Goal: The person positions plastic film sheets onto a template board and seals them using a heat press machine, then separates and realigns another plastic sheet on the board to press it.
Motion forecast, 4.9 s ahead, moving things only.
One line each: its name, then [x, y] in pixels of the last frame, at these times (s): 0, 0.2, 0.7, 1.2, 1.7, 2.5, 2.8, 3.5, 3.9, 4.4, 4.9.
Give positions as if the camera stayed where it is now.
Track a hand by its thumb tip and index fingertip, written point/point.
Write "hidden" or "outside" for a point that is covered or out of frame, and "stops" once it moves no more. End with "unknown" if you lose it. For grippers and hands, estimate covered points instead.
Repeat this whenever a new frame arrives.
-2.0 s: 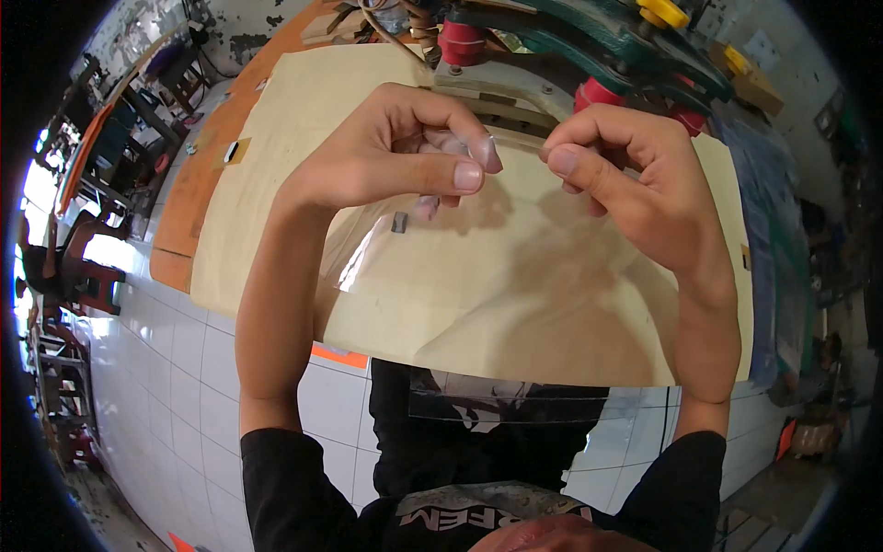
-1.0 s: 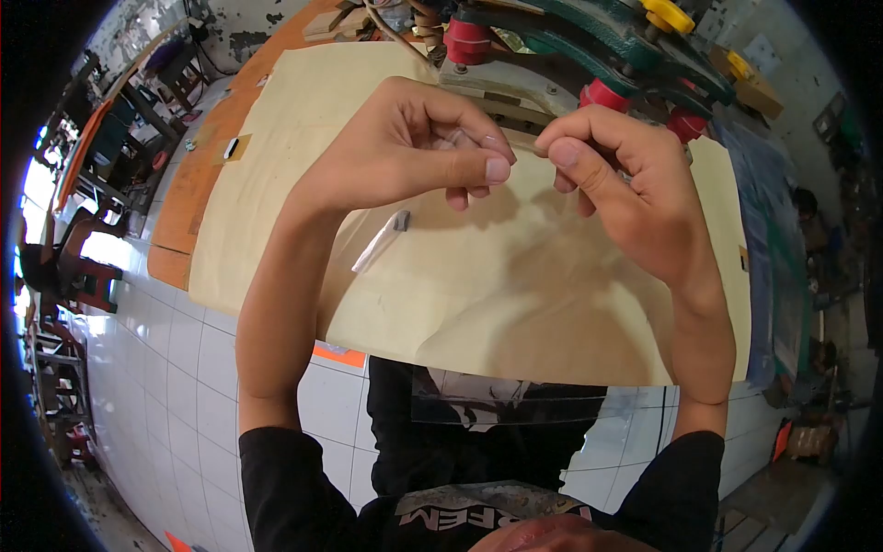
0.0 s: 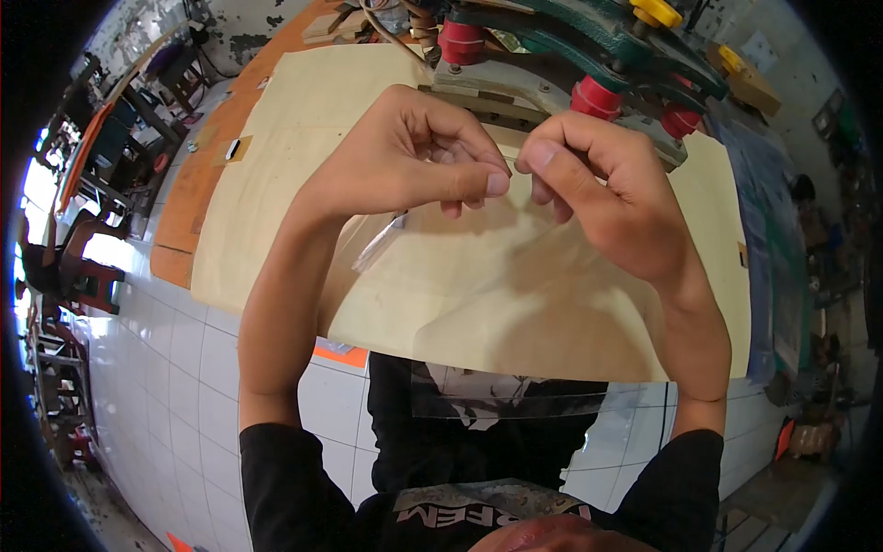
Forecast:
clear plastic film sheet: [506, 287] [507, 287] [511, 286] [509, 281] [517, 274] [528, 263] [530, 262] [536, 251] [545, 246] [542, 244] [523, 248]
left hand: [501, 185]/[494, 179] [501, 190]/[494, 182] [506, 201]/[492, 194] [494, 191]/[482, 182] [473, 174]/[461, 165] [468, 162]/[451, 156] [463, 156]/[448, 153] [423, 127]/[417, 123] [411, 114]/[402, 117] [410, 109]/[402, 115] [422, 121]/[412, 122]
right hand: [534, 158]/[533, 171] [526, 164]/[530, 176] [516, 173]/[520, 179] [530, 160]/[536, 177] [573, 149]/[570, 170] [597, 162]/[596, 173] [599, 162]/[598, 172] [628, 181]/[629, 179] [641, 177]/[640, 179] [644, 164]/[639, 178] [640, 167]/[640, 173]

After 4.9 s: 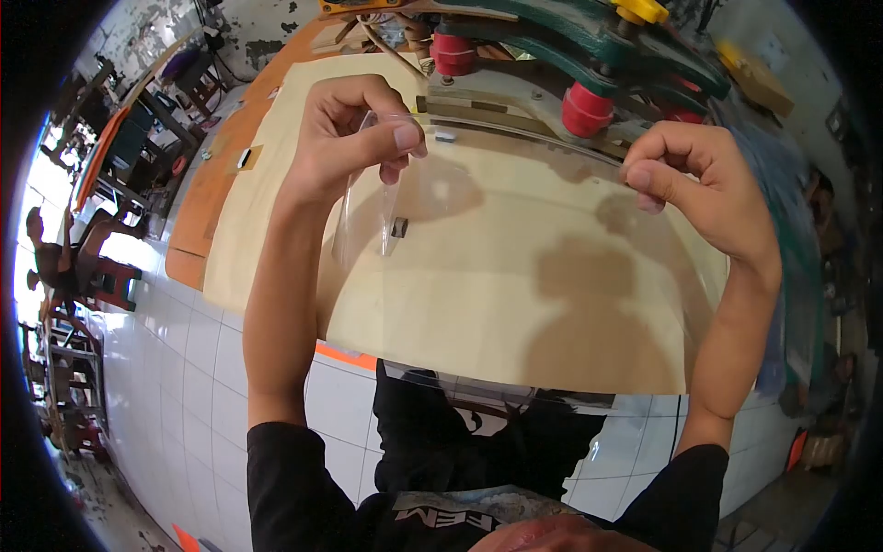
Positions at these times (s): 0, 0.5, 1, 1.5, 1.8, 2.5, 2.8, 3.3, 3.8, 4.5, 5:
clear plastic film sheet: [508, 259] [521, 248] [520, 256] [517, 255] [514, 254] [513, 250] [515, 246] [513, 242] [511, 241] [524, 224] [546, 305]
left hand: [407, 136]/[398, 137] [359, 107]/[349, 118] [329, 117]/[321, 120] [324, 121]/[313, 123] [310, 118]/[300, 120] [275, 109]/[272, 115] [270, 103]/[267, 114] [260, 99]/[257, 113] [256, 99]/[254, 113] [303, 75]/[307, 84] [442, 237]/[459, 178]
right hand: [632, 175]/[633, 181] [643, 179]/[642, 178] [637, 189]/[636, 192] [634, 187]/[624, 186] [633, 186]/[631, 183] [644, 183]/[640, 188] [659, 164]/[646, 182] [676, 193]/[657, 180] [689, 192]/[660, 165] [730, 146]/[725, 133] [684, 319]/[694, 277]

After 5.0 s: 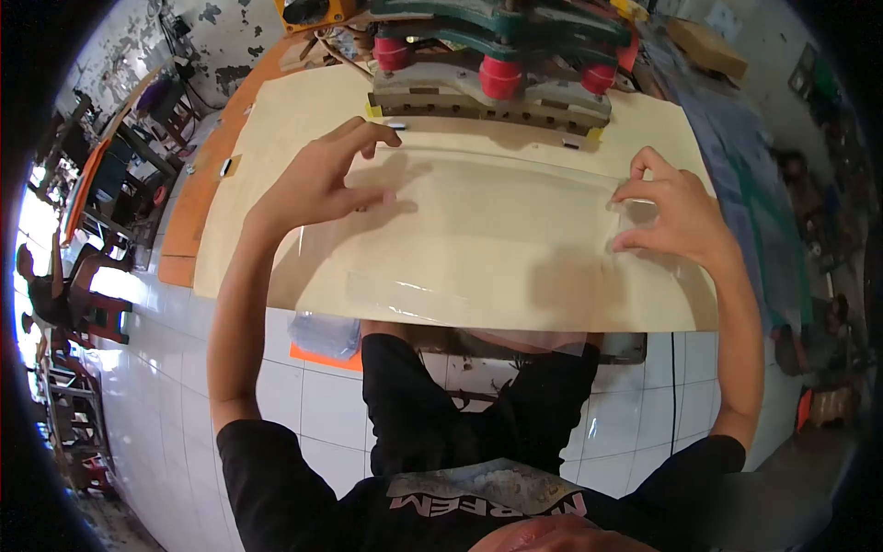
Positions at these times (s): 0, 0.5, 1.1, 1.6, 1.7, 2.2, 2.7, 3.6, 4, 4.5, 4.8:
clear plastic film sheet: [483, 241] [490, 247] [497, 249] [495, 248] [496, 246] [486, 293] [460, 259] [461, 343] [468, 241] [458, 226] [466, 230]
left hand: [386, 195]/[395, 145] [362, 262]/[381, 192] [342, 239]/[366, 216] [294, 165]/[299, 151] [257, 152]/[262, 137] [151, 268]/[152, 257] [176, 167]/[178, 147] [129, 281]/[112, 242] [226, 167]/[219, 148] [243, 151]/[234, 137] [255, 144]/[248, 128]
right hand: [627, 245]/[630, 206] [645, 272]/[619, 223] [644, 241]/[636, 225] [701, 201]/[703, 194] [726, 196]/[726, 188] [791, 263]/[787, 265] [735, 186]/[737, 181] [780, 270]/[782, 252] [707, 194]/[713, 181] [689, 180]/[705, 169] [712, 160]/[723, 148]

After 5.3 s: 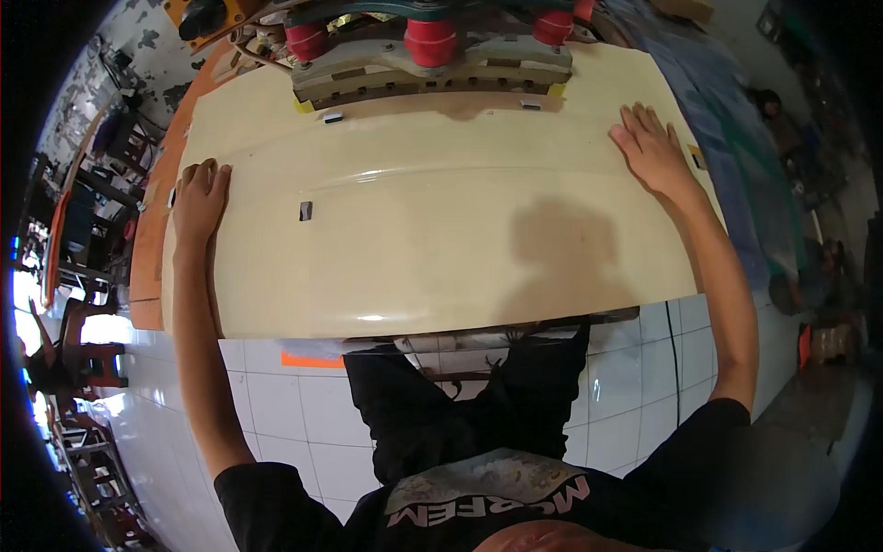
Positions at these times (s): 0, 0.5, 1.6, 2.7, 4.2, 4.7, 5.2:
clear plastic film sheet: [435, 221] [417, 222] [427, 226] [402, 223] [374, 218] [374, 218] [385, 217]
right hand: [612, 134]/[620, 108] [619, 149]/[634, 123] [622, 152]/[650, 133] [345, 246]/[307, 185] [342, 249]/[314, 200] [341, 250]/[313, 200] [349, 240]/[335, 162]

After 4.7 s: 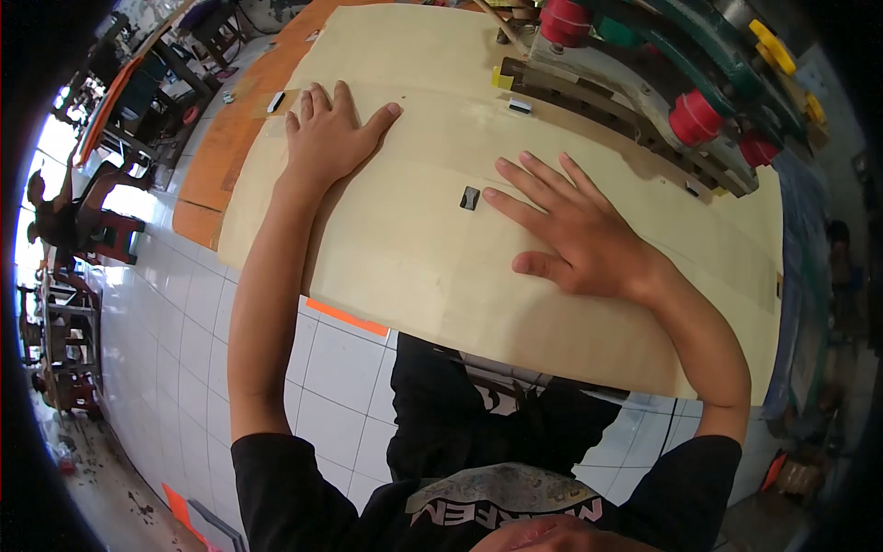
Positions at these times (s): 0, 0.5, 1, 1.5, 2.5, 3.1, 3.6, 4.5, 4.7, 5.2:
clear plastic film sheet: [542, 240] [550, 243] [556, 245] [573, 249] [584, 257] [545, 248] stops
right hand: [514, 267]/[495, 195] [524, 259]/[533, 166] [627, 263]/[641, 196] [705, 271]/[721, 231] [742, 259]/[762, 253] unknown

